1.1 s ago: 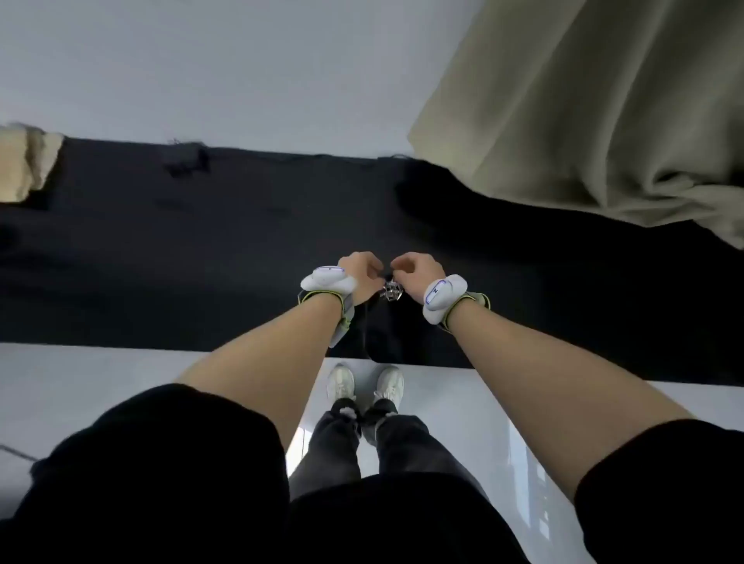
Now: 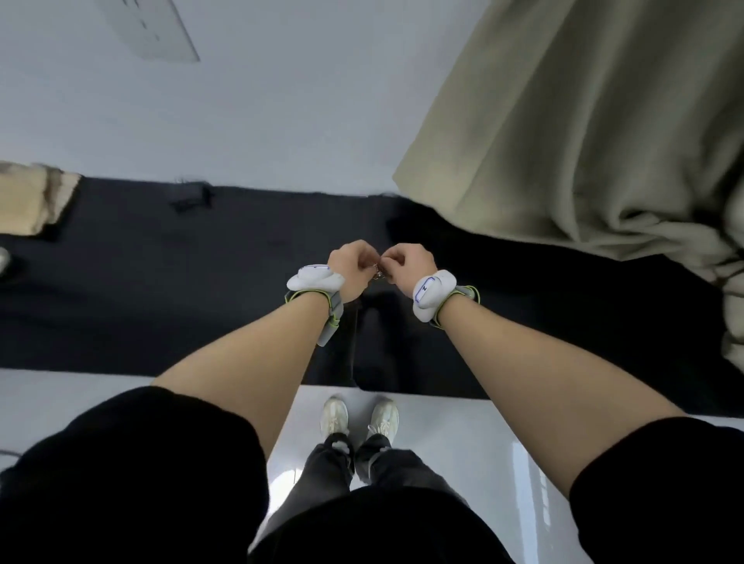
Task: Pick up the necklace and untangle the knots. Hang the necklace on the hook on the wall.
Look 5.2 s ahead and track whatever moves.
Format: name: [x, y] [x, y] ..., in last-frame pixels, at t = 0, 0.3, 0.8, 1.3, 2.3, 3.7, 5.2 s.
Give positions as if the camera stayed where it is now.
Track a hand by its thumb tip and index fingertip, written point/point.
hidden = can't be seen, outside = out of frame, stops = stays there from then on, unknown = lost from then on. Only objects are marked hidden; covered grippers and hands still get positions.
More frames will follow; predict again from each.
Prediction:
silver chain necklace: [380, 274] [363, 182] [344, 76] [340, 59] [335, 34] [332, 98] [355, 74]
left hand: [368, 268]/[376, 262] [344, 181]/[362, 172] [329, 42]/[342, 30] [323, 25]/[343, 18] [294, 28]/[315, 21] outside [358, 43]/[359, 17]
right hand: [385, 260]/[379, 263] [390, 146]/[383, 145] [374, 33]/[364, 19] [348, 32]/[346, 35] [380, 11]/outside [359, 23]/[358, 11] [366, 36]/[361, 30]

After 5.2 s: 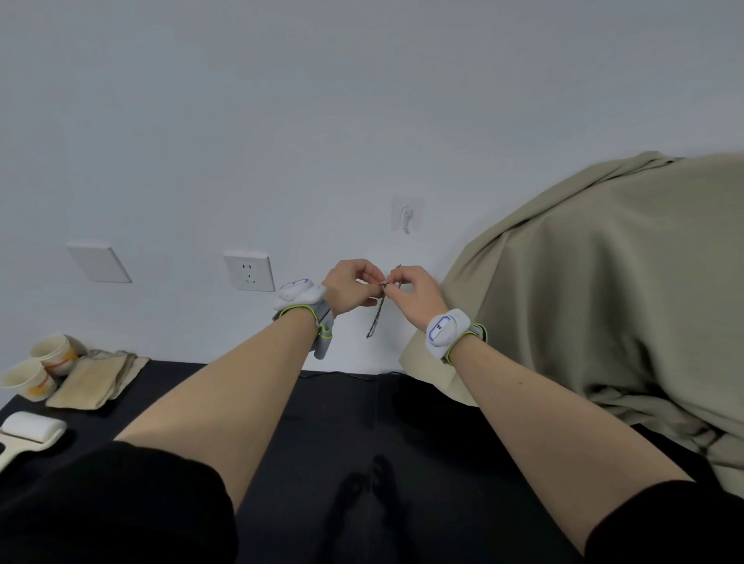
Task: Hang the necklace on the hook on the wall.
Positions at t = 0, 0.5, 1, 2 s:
silver chain necklace: [379, 305] [379, 306] [380, 313] [390, 279]
left hand: [380, 290]/[382, 281] [378, 288]/[382, 283] [376, 283]/[376, 283] [392, 228]/[393, 234]
right hand: [385, 287]/[383, 285] [387, 290]/[382, 293] [387, 286]/[385, 298] [404, 224]/[400, 231]

